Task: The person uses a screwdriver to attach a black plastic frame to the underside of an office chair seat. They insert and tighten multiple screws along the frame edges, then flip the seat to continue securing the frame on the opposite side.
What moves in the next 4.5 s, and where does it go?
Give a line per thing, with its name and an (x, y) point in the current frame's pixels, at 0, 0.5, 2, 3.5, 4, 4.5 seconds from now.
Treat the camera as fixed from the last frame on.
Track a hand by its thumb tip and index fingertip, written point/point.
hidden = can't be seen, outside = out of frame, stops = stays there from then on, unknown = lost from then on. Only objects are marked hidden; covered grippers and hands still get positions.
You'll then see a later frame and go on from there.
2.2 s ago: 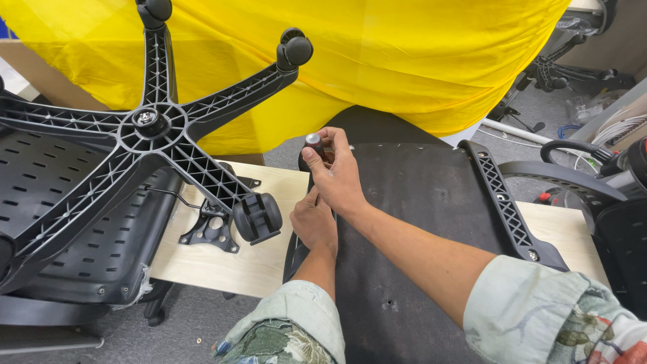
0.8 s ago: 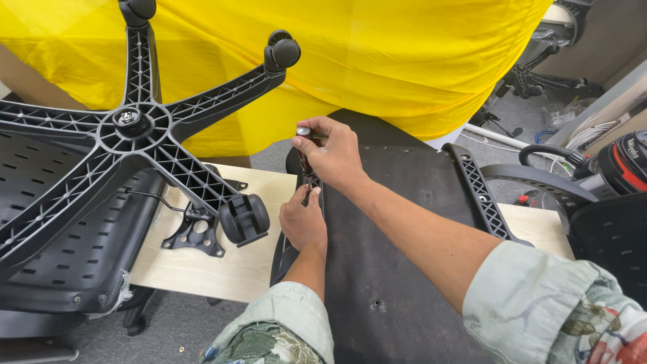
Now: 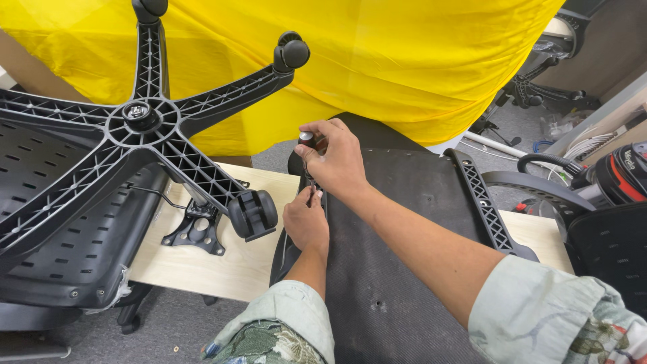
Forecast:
red and black screwdriver: (308, 162) (313, 155) (313, 160) (321, 161) stops
right hand: (301, 148)/(304, 130) (302, 153)/(310, 131) (301, 179)/(322, 167) (311, 175)/(320, 160) (314, 178)/(317, 159) (313, 177)/(324, 160)

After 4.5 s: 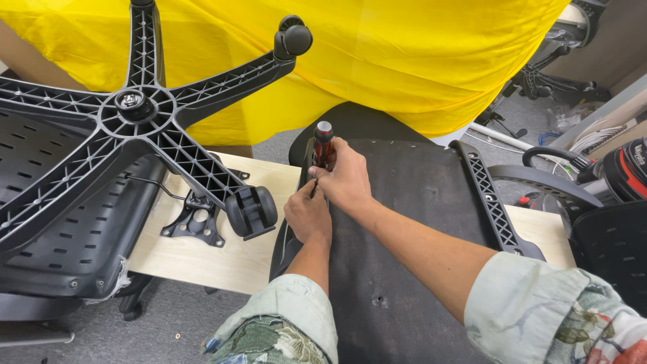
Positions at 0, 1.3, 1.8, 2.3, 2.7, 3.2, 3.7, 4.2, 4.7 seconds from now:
red and black screwdriver: (321, 154) (321, 143) (315, 146) (346, 142) (342, 148) (337, 154) (327, 149) stops
left hand: (319, 187)/(314, 178) (300, 172)/(297, 166) (328, 128)/(318, 110) (363, 132)/(349, 118) (357, 148)/(350, 140) (341, 148)/(348, 138) (332, 139)/(330, 128) (334, 136)/(326, 131) (330, 140)/(328, 135)
right hand: (312, 171)/(324, 153) (315, 158)/(315, 144) (319, 165)/(314, 159) (339, 145)/(345, 146) (330, 168)/(339, 159) (326, 166)/(334, 152) (320, 147)/(332, 131) (328, 150)/(339, 138) (321, 161)/(331, 158)

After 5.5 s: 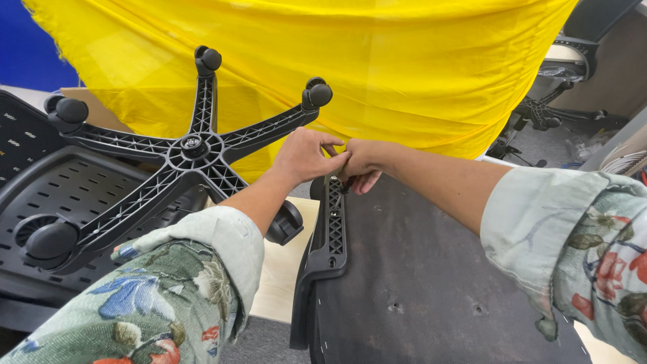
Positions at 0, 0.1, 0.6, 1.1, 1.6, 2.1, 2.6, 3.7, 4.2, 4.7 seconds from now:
red and black screwdriver: (347, 177) (344, 179) (342, 173) (329, 172) (342, 159) (339, 165) (340, 162) (336, 171) stops
left hand: (346, 157)/(342, 144) (342, 158)/(340, 146) (342, 172)/(330, 165) (327, 173)/(329, 150) (327, 158)/(338, 139) (342, 160)/(346, 148) (341, 159)/(344, 146) (345, 162)/(339, 153) (339, 154)/(334, 143) (338, 159)/(333, 147)
right hand: (343, 182)/(347, 181) (342, 183)/(345, 181) (355, 183)/(344, 178) (346, 179)/(340, 173) (332, 165)/(342, 152) (337, 164)/(338, 155) (335, 164)/(343, 155) (325, 235)/(344, 204) (339, 249)/(347, 235) (337, 264)/(345, 238)

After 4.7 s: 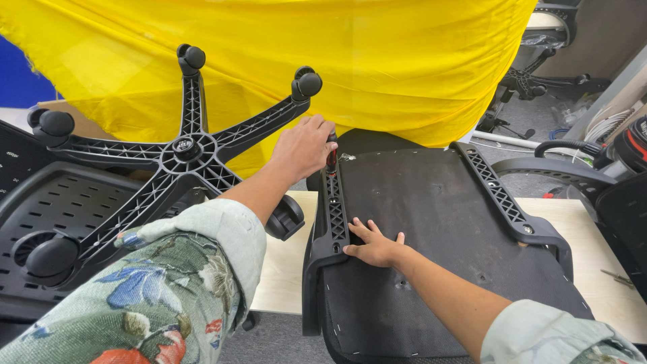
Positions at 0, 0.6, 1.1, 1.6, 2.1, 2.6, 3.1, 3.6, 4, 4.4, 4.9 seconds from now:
red and black screwdriver: (332, 156) (333, 160) (335, 163) (337, 162) (337, 164) (345, 161) (343, 157) (331, 158) stops
left hand: (335, 147)/(329, 136) (345, 150)/(327, 143) (341, 153)/(336, 133) (344, 154)/(349, 136) (347, 160)/(343, 146) (355, 154)/(344, 145) (356, 150)/(347, 142) (343, 148)/(338, 136) (340, 148)/(326, 136) (337, 144)/(318, 144) (336, 146)/(329, 133)

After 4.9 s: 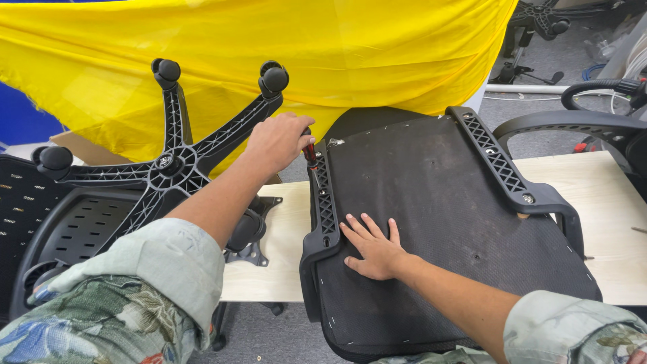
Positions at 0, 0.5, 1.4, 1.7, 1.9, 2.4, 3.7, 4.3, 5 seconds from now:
red and black screwdriver: (309, 153) (306, 155) (306, 157) (306, 154) (309, 155) (314, 156) (321, 147) (323, 149) (327, 150)
left hand: (313, 140)/(306, 128) (299, 148)/(294, 139) (308, 141)/(285, 142) (314, 136)/(285, 143) (318, 136)/(295, 137) (318, 148)/(317, 144) (331, 140)/(319, 131) (321, 138)/(314, 133) (326, 159)/(326, 170)

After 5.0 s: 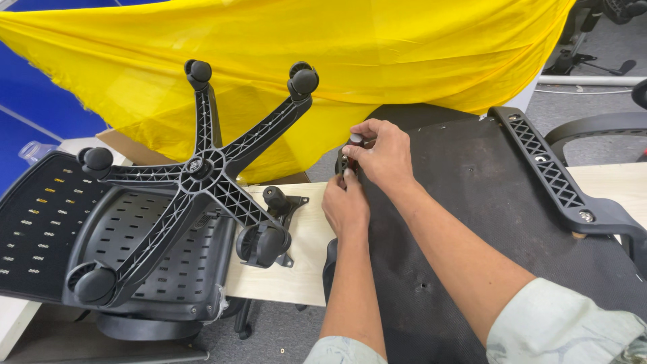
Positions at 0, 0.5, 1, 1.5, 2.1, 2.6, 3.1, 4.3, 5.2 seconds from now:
red and black screwdriver: (351, 157) (356, 151) (348, 149) (346, 149) (341, 146) (344, 142) (332, 155) (344, 141) (358, 157)
left hand: (349, 166)/(349, 176) (394, 230)/(352, 215) (381, 244)/(331, 247) (338, 209)/(344, 233) (339, 206)/(347, 230) stops
right hand: (346, 150)/(356, 130) (353, 145)/(354, 133) (352, 125)/(341, 131) (335, 124)/(341, 130) (334, 125)/(335, 130) (340, 124)/(337, 132) (329, 146)/(331, 140) (353, 143)/(336, 132) (369, 158)/(362, 151)

